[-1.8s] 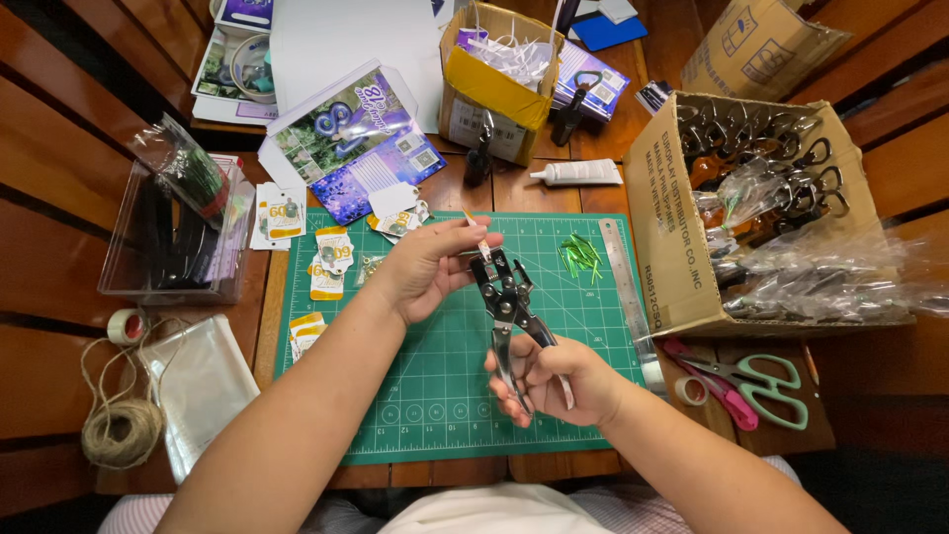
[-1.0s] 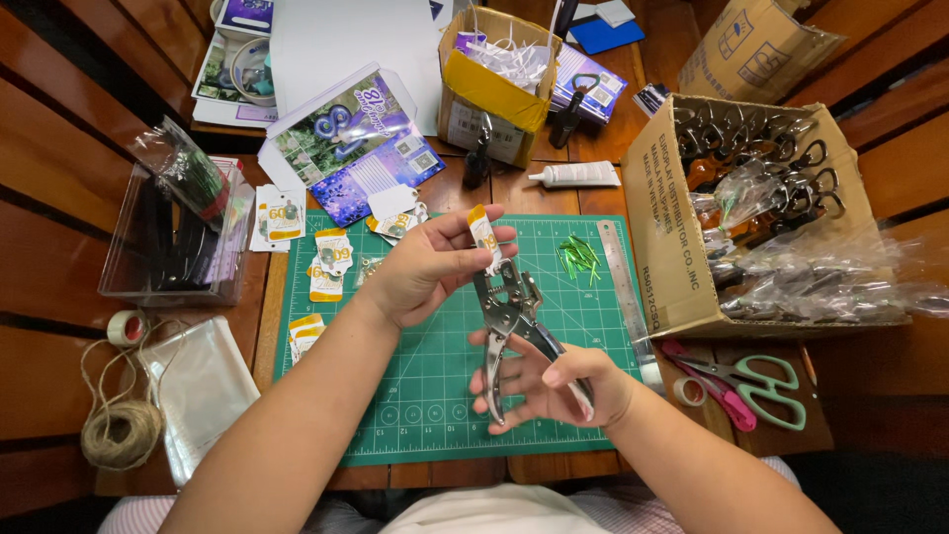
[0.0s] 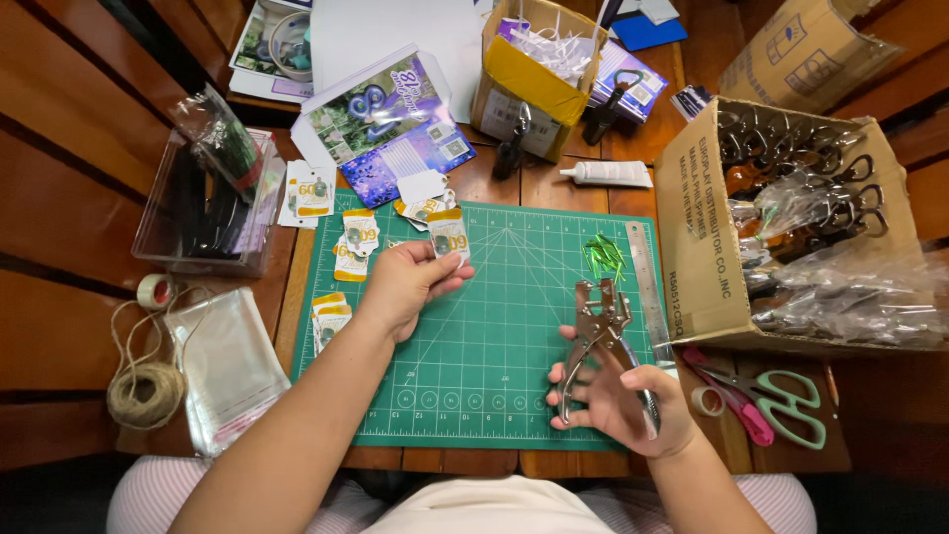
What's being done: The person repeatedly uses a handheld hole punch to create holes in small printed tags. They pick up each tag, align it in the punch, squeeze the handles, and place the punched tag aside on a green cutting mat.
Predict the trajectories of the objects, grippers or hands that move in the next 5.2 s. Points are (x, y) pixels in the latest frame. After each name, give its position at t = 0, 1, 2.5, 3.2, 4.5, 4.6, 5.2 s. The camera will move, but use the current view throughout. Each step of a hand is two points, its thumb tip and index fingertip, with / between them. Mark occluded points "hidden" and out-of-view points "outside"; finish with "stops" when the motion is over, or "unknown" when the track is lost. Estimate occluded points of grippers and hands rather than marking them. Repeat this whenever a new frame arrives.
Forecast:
silver metal hole punch pliers: (602, 329) (560, 323) (555, 325) (555, 325) (557, 323) (556, 320) (612, 214)
white and yellow printed tag: (449, 237) (445, 229) (403, 216) (352, 230) stops
white and yellow printed tag: (331, 313) (331, 313) hidden (332, 314) (405, 302) (451, 290) (533, 220)
left hand: (461, 257)/(463, 257) (457, 242)/(453, 248) (417, 242)/(391, 226) (338, 342)/(327, 284) (417, 293)/(404, 290) (458, 273)/(446, 288) (516, 204)/(520, 202)
right hand: (622, 381)/(560, 334) (569, 368)/(574, 301) (562, 318)/(565, 301) (611, 346)/(612, 340) (590, 393)/(578, 297) (597, 380)/(580, 286) (678, 259)/(652, 167)

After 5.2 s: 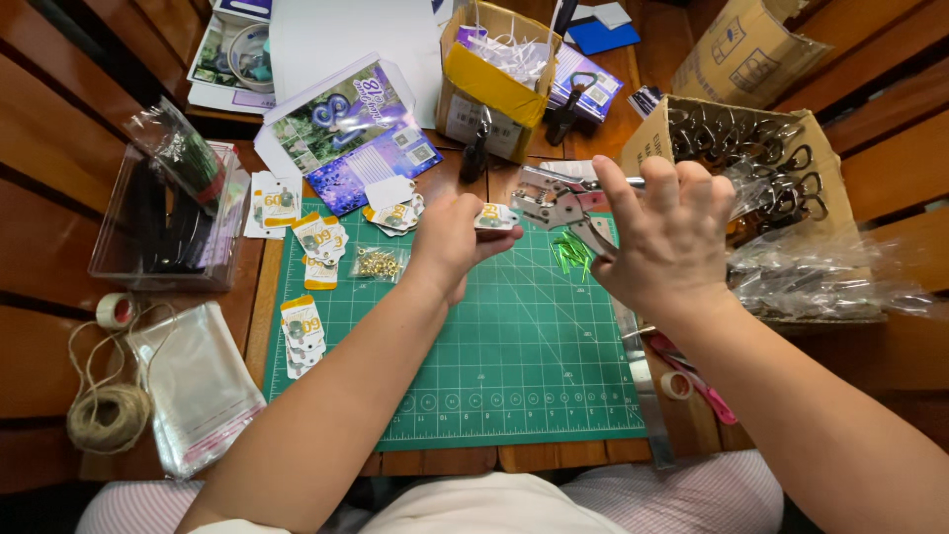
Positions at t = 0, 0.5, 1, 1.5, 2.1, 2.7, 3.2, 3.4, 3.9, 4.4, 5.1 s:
silver metal hole punch pliers: (568, 208) (558, 206) (552, 205) (552, 203) (552, 202) (552, 201) (550, 198) (550, 199) (552, 203) (545, 228) (539, 243)
white and yellow printed tag: (495, 218) (485, 211) (498, 215) (498, 214) (498, 213) (498, 212) (494, 211) (494, 212) (495, 212) (493, 238) (486, 254)
left hand: (479, 203)/(484, 201) (467, 194)/(476, 195) (480, 195)/(487, 195) (484, 195)/(489, 196) (484, 195)/(489, 195) (486, 197)/(488, 193) (481, 193)/(485, 192) (481, 194)/(485, 193) (482, 196)/(487, 195) (485, 222)/(494, 227) (482, 244)/(483, 237)
right hand: (633, 248)/(601, 160) (614, 232)/(591, 158) (605, 227)/(590, 160) (620, 238)/(598, 174) (627, 231)/(603, 177) (628, 230)/(603, 174) (623, 229)/(606, 175) (622, 226)/(604, 180) (622, 227)/(603, 178) (597, 257)/(588, 198) (588, 274)/(581, 214)

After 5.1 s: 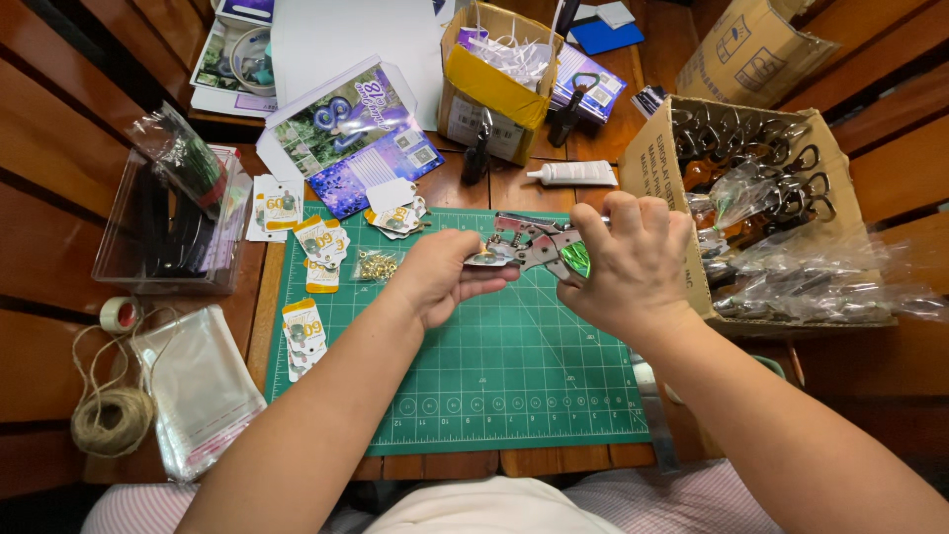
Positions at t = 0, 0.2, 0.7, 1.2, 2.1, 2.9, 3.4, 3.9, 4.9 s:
silver metal hole punch pliers: (541, 246) (540, 243) (534, 237) (545, 238) (562, 200) (548, 15) (547, 19) (567, 14) (575, 13)
white and yellow printed tag: (488, 257) (488, 254) (486, 259) (457, 250) (453, 257) (484, 285) stops
left hand: (484, 247)/(485, 239) (487, 242)/(488, 241) (495, 244)/(494, 242) (461, 242)/(475, 253) (451, 244)/(471, 244) (490, 277)/(484, 283) (491, 276)/(487, 286) (492, 278)/(490, 286) (492, 277)/(496, 283)
right hand: (590, 277)/(584, 217) (591, 270)/(581, 214) (607, 242)/(569, 192) (563, 283)/(578, 218) (557, 215)/(550, 220) (586, 51)/(577, 3) (573, 63)/(579, 8) (556, 75)/(597, 12) (563, 76)/(592, 30)

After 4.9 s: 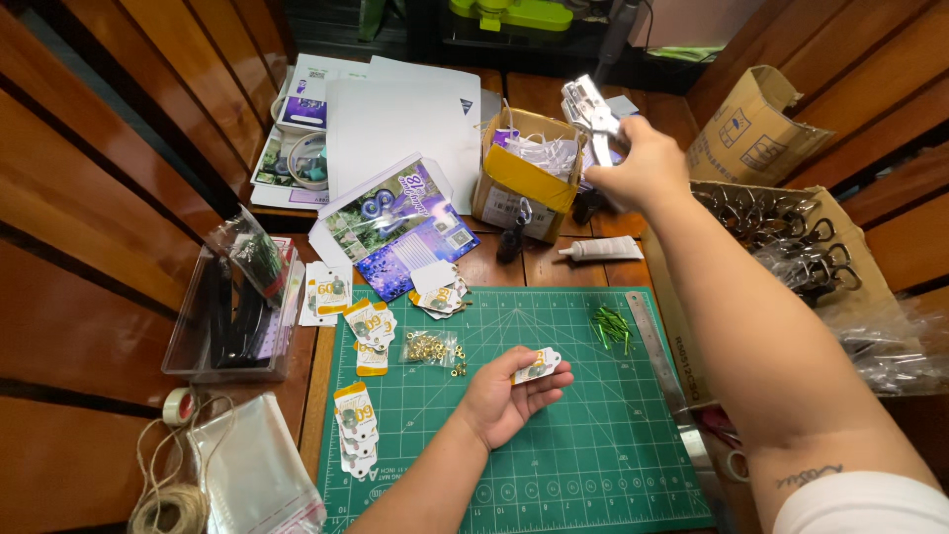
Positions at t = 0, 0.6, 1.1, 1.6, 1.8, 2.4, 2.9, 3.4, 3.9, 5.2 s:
silver metal hole punch pliers: (599, 120) (586, 126) (584, 124) (590, 124) (589, 147) (571, 238) (577, 259) stops
left hand: (536, 355)/(540, 360) (536, 356)/(543, 362) (536, 356)/(543, 362) (544, 364)/(535, 370) (542, 376)/(534, 362) (522, 245)/(537, 247) (535, 251)/(535, 255) (529, 259)/(529, 257) (529, 266)/(529, 259) (523, 271)/(522, 264)
right hand: (592, 171)/(614, 132) (604, 171)/(608, 117) (620, 155)/(612, 113) (580, 170)/(605, 127) (573, 176)/(589, 150) (566, 299)/(574, 248) (578, 321)/(597, 255) (571, 318)/(597, 255) stops

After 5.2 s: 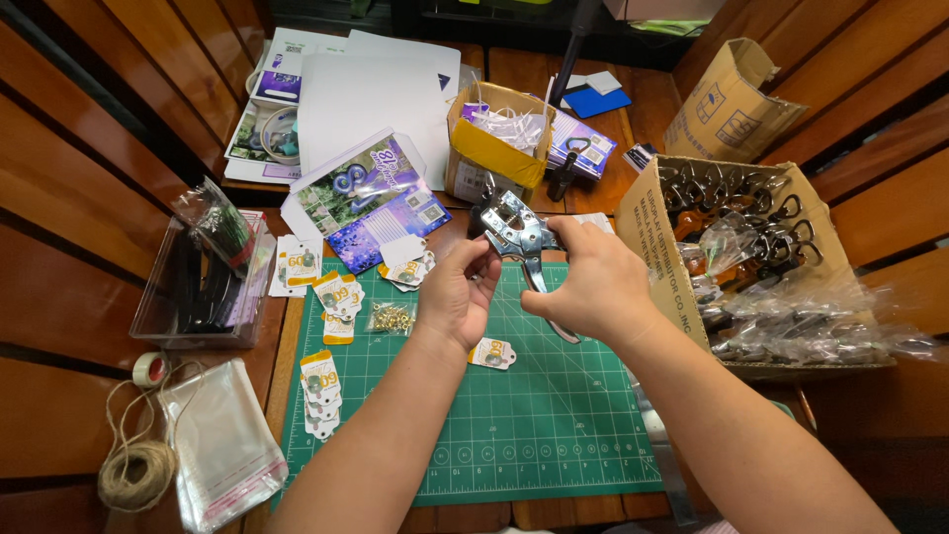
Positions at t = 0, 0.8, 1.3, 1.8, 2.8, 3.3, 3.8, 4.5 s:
silver metal hole punch pliers: (526, 236) (530, 242) (533, 258) (539, 267) (589, 395) (564, 386) (551, 384) (552, 385)
left hand: (482, 245)/(484, 238) (489, 238)/(493, 236) (482, 247)/(500, 244) (488, 252)/(505, 251) (528, 14)/(497, 50) (460, 173)/(453, 115) (346, 390)/(348, 354) (431, 333)/(419, 335)
right hand: (519, 291)/(550, 229) (534, 298)/(533, 252) (551, 300)/(518, 254) (573, 328)/(525, 272) (601, 453)/(569, 395) (560, 440)/(578, 374) (556, 433)/(569, 369) (549, 436)/(565, 367)

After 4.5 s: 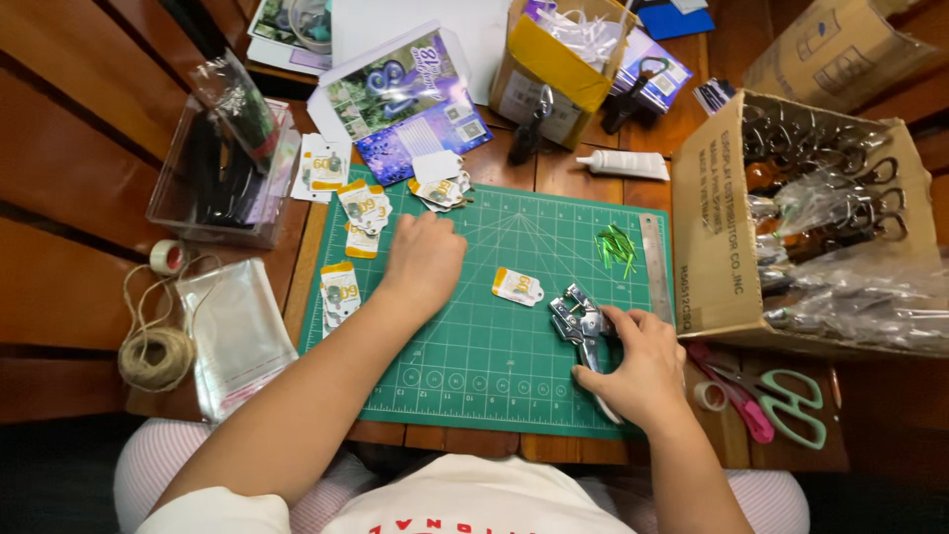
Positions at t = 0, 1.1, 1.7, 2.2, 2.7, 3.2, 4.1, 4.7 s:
white and yellow printed tag: (517, 286) (517, 286) (517, 286) (528, 290) (526, 284) (534, 266) (541, 259) (532, 258)
small gold eyelet: hidden (603, 294) (610, 305) (605, 310) (597, 311) (567, 268) (558, 252) (546, 247)
left hand: (463, 256)/(450, 256) (603, 287)/(600, 291) (597, 301)/(596, 291) (530, 301)/(523, 269) (532, 294)/(518, 281) (546, 267)/(545, 262) (556, 263)/(559, 268) (543, 255)/(545, 259)
right hand: (574, 374)/(601, 309) (600, 303)/(606, 292) (624, 311)/(621, 302) (615, 317)/(614, 305) (612, 313)/(610, 304) (565, 268)/(573, 259) (570, 251)/(569, 248) (592, 270)/(592, 253)

